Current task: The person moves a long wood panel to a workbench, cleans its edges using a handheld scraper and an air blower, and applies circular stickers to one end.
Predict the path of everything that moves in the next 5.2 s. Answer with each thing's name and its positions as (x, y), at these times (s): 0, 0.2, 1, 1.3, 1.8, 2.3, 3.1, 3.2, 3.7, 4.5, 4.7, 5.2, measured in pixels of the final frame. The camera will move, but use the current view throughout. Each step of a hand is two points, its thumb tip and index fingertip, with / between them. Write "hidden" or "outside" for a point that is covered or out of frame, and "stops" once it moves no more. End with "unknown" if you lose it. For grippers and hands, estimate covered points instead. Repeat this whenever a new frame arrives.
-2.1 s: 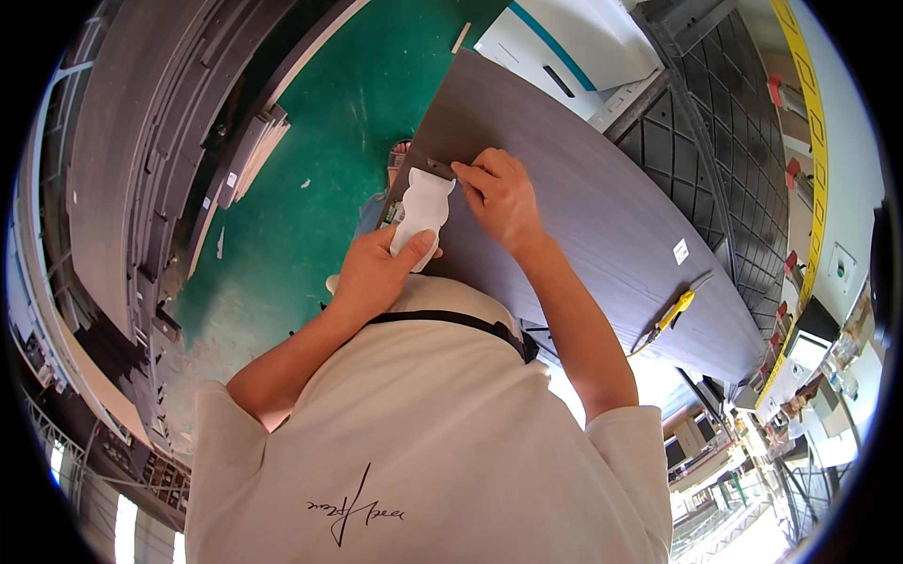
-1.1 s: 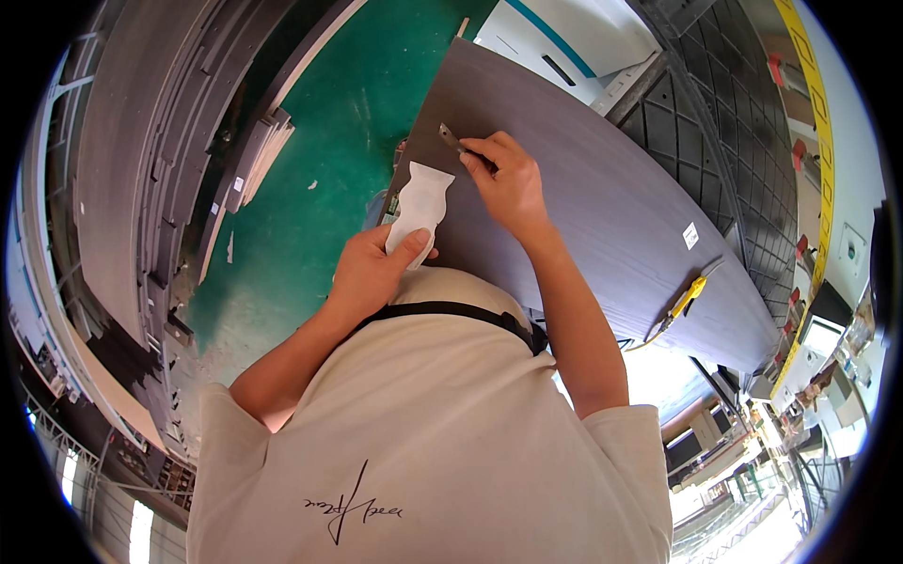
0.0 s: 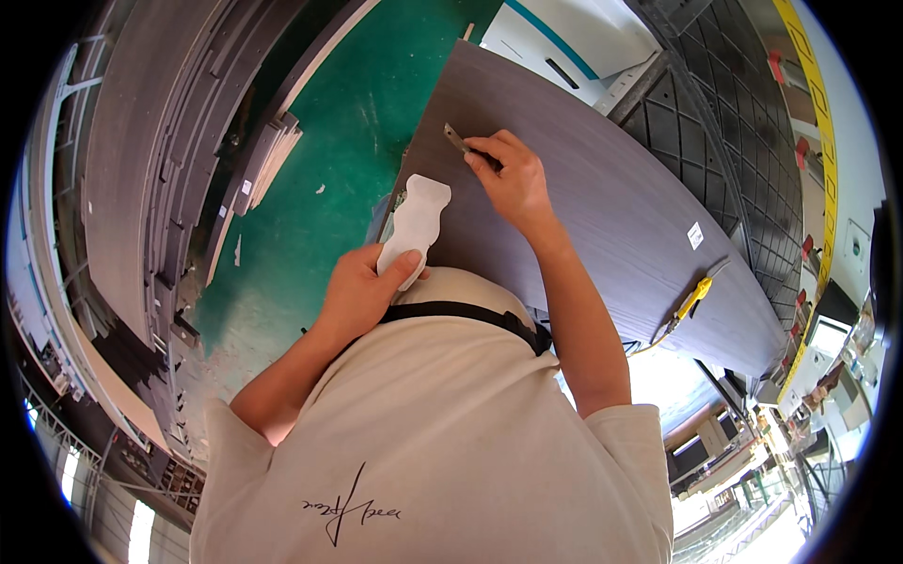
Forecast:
small metal scraper blade: (457, 140) (457, 139) (438, 163) (433, 164) (423, 168) (413, 172) (423, 167) (423, 167) (417, 176) (400, 183) (396, 192) (389, 201)
white-backed label strip: (415, 226) (412, 230) (389, 263) (363, 266) (349, 239) (332, 201) (353, 160) (354, 159) (364, 140) hidden hidden hidden
left hand: (416, 255)/(415, 263) (412, 261)/(411, 268) (389, 280)/(394, 265) (350, 265)/(365, 226) (378, 244)/(350, 206) (326, 181)/(347, 202) (351, 166)/(342, 137) (347, 164)/(337, 138) (360, 113)/(369, 130) (395, 190)/(389, 185) (390, 197)/(382, 193) (385, 205)/(378, 200)
right hand: (473, 157)/(472, 142) (473, 156)/(471, 142) (457, 176)/(455, 172) (438, 184)/(434, 181) (425, 185)/(409, 177) (439, 180)/(424, 173) (444, 177)/(439, 169) (444, 177)/(438, 169) (442, 184)/(429, 176) (427, 185)/(412, 185) (424, 191)/(408, 192) (411, 197)/(404, 196)

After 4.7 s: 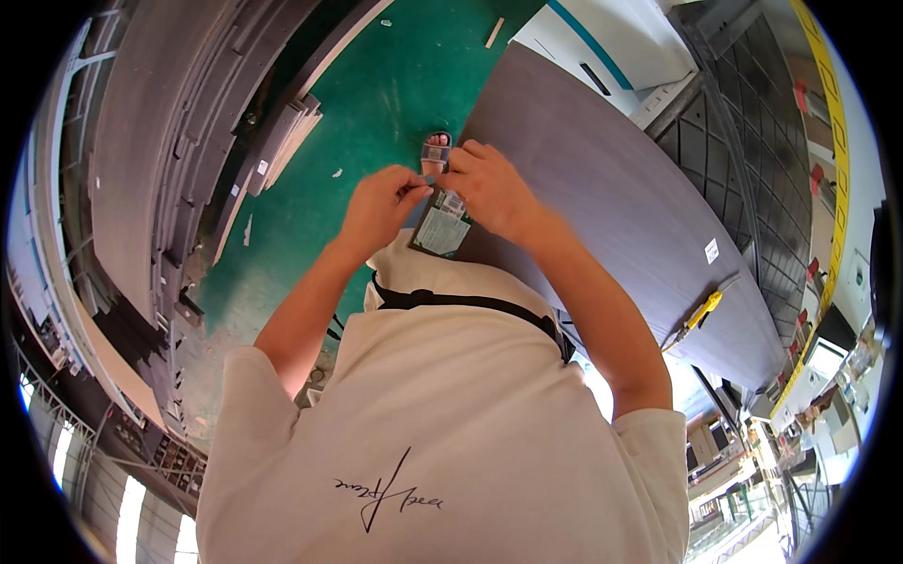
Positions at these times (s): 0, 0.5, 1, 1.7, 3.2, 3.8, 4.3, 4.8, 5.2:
small metal scraper blade: (433, 186) (425, 195) (459, 176) (445, 183) (452, 183) (435, 195) (427, 198) (465, 184) (443, 194)
left hand: (426, 191)/(418, 187) (421, 199)/(413, 194) (451, 175)/(452, 167) (437, 185)/(432, 180) (444, 185)/(441, 180) (424, 199)/(420, 197) (416, 200)/(414, 197) (451, 185)/(451, 181) (432, 196)/(429, 192)
right hand: (462, 188)/(446, 187) (449, 193)/(441, 191) (484, 191)/(471, 177) (471, 193)/(461, 189) (481, 191)/(475, 191) (458, 199)/(455, 201) (448, 196)/(444, 198) (492, 196)/(482, 192) (471, 202)/(467, 202)

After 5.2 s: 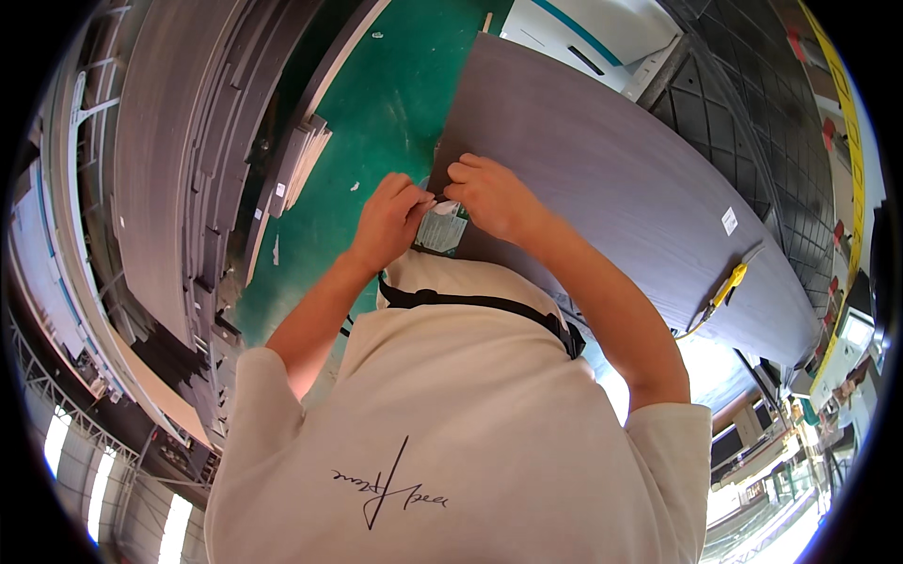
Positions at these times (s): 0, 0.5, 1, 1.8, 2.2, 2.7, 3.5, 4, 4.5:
small metal scraper blade: (439, 199) (423, 210) (431, 199) (449, 194) (440, 198) (468, 192) (448, 195) (466, 201) (444, 199)
left hand: (429, 202)/(425, 198) (415, 218)/(411, 217) (421, 203)/(417, 201) (436, 197)/(435, 193) (428, 200)/(426, 195) (456, 190)/(458, 185) (436, 193)/(436, 189) (451, 197)/(454, 194) (428, 197)/(434, 193)
right hand: (468, 202)/(464, 203) (444, 210)/(446, 215) (456, 193)/(449, 193) (476, 200)/(469, 200) (463, 199)/(461, 201) (493, 202)/(491, 205) (473, 203)/(469, 203) (489, 214)/(481, 210) (468, 214)/(462, 214)

